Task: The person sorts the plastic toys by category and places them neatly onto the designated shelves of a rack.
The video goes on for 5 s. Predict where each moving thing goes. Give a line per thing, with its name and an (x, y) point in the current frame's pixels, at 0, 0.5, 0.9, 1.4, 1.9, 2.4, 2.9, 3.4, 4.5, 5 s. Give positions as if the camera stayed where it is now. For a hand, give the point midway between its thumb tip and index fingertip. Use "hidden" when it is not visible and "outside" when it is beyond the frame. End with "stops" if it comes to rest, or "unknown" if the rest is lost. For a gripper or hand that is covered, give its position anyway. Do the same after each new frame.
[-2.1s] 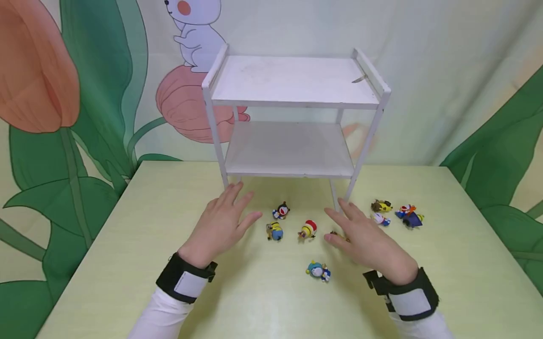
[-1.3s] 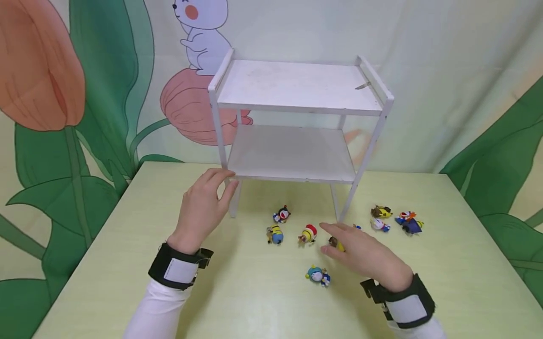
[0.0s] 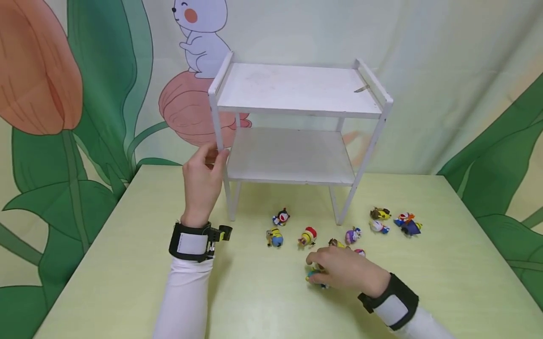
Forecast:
Doraemon figure with teal hood: (315, 276) (313, 275) (316, 274) (322, 248) (323, 222) (309, 194) (286, 171) (264, 158) (239, 150) (237, 150)
right hand: (299, 263) (299, 269) (301, 267) (305, 243) (304, 218) (294, 192) (277, 172) (255, 159) (234, 152) (231, 152)

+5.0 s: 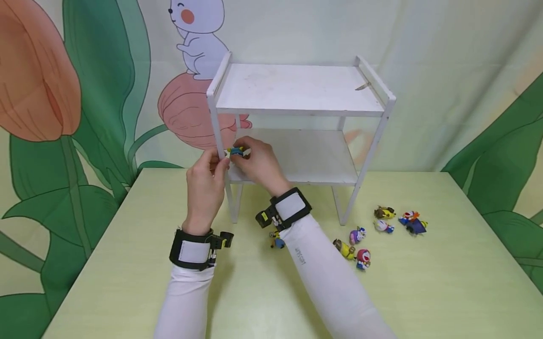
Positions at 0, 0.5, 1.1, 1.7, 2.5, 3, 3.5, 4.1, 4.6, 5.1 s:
right hand: (232, 154) (231, 155) (239, 154) (275, 167) (285, 192) (284, 200) (282, 199) (279, 203) (277, 207) (276, 210)

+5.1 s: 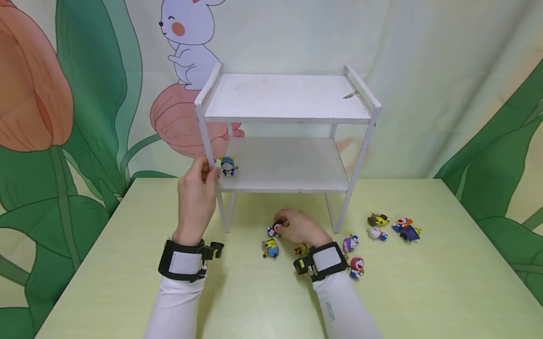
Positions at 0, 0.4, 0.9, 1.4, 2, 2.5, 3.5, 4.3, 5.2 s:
Doraemon figure with black and red hood: (276, 229) (275, 230) (275, 229) (274, 220) (277, 216) (281, 207) (287, 192) (286, 184) (263, 170)
right hand: (269, 218) (269, 220) (270, 219) (269, 212) (270, 209) (272, 203) (278, 189) (278, 181) (255, 169)

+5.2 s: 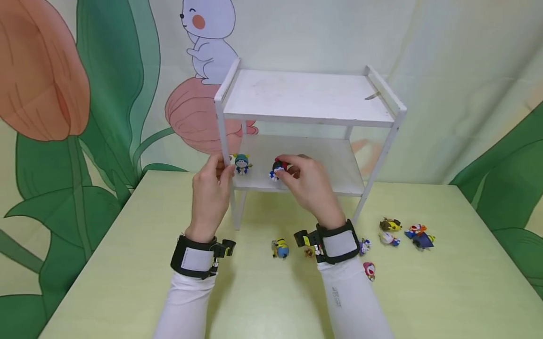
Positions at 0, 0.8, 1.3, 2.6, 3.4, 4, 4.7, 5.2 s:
Doraemon figure with black and red hood: (278, 169) (262, 164) stops
right hand: (269, 168) (256, 162) (254, 161) (253, 159) (299, 178) (334, 201) (343, 229) (344, 231)

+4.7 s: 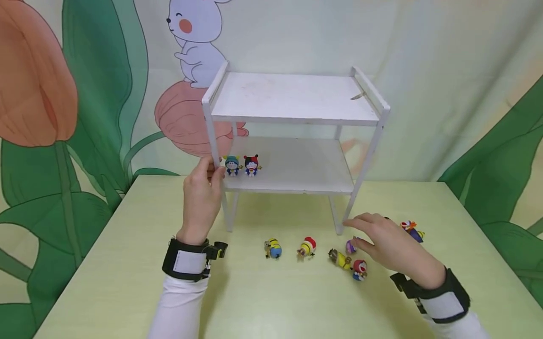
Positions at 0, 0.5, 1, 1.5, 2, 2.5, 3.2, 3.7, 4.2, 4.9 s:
Doraemon figure with purple hood: (351, 247) (351, 247) (351, 247) (352, 247) (353, 248) (358, 238) (360, 225) (358, 208) (345, 191) (311, 171)
right hand: (334, 227) (336, 230) (334, 235) (333, 237) (335, 240) (338, 233) (339, 221) (339, 206) (327, 191) (299, 170)

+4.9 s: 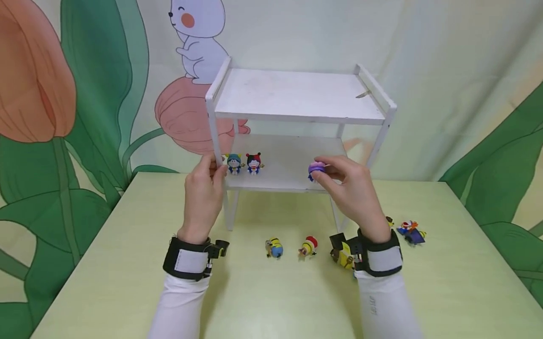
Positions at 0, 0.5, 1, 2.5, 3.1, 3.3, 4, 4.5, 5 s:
Doraemon figure with purple hood: (316, 170) (297, 161) (289, 158) (274, 164) stops
right hand: (302, 169) (287, 157) (279, 155) (266, 160) (265, 160) (265, 159) (263, 159) (263, 159) (268, 157)

